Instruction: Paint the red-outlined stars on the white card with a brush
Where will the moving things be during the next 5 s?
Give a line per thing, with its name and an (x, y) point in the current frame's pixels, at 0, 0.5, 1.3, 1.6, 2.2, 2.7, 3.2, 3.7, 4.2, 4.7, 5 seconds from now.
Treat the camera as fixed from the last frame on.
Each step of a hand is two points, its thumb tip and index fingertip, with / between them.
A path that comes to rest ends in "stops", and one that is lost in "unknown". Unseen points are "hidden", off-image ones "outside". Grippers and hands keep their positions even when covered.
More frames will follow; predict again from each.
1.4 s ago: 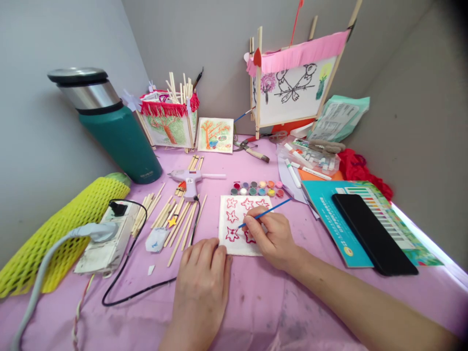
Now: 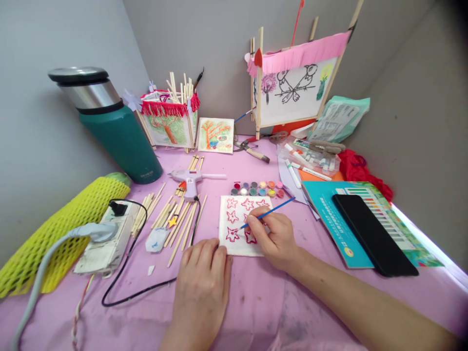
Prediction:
thin blue paintbrush: (266, 213) (263, 215) (263, 214) (266, 212) (264, 213) (276, 202) (284, 211) (285, 213) (283, 215) stops
left hand: (227, 260)/(228, 251) (227, 259)/(229, 251) (226, 260)/(229, 252) (227, 259)/(229, 251) (227, 260)/(229, 251) (228, 267)/(235, 259) (262, 276)/(264, 256) (261, 276)/(264, 260) stops
right hand: (251, 218)/(249, 233) (249, 220)/(246, 232) (248, 220)/(246, 232) (251, 218)/(248, 230) (250, 219)/(248, 231) (264, 203)/(261, 211) (271, 215)/(269, 225) (271, 218)/(269, 230) (270, 218)/(269, 233) (268, 220)/(268, 235) (268, 221)/(270, 237)

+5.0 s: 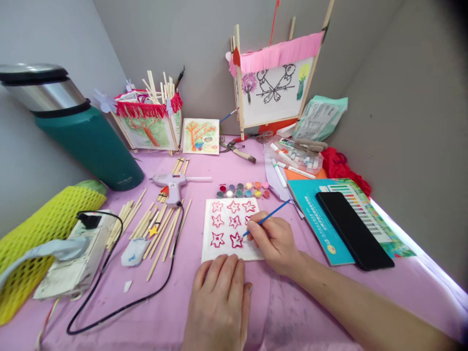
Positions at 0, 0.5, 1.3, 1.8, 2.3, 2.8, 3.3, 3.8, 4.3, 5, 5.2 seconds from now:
thin blue paintbrush: (265, 218) (264, 219) (265, 218) (266, 218) (268, 182) (241, 174) (271, 181) (271, 218) (267, 219) stops
right hand: (251, 225)/(254, 241) (251, 225)/(251, 239) (250, 224)/(249, 235) (251, 225)/(250, 238) (248, 187)/(246, 194) (232, 178)/(231, 181) (254, 187)/(252, 194) (256, 223)/(254, 237) (253, 225)/(250, 238) stops

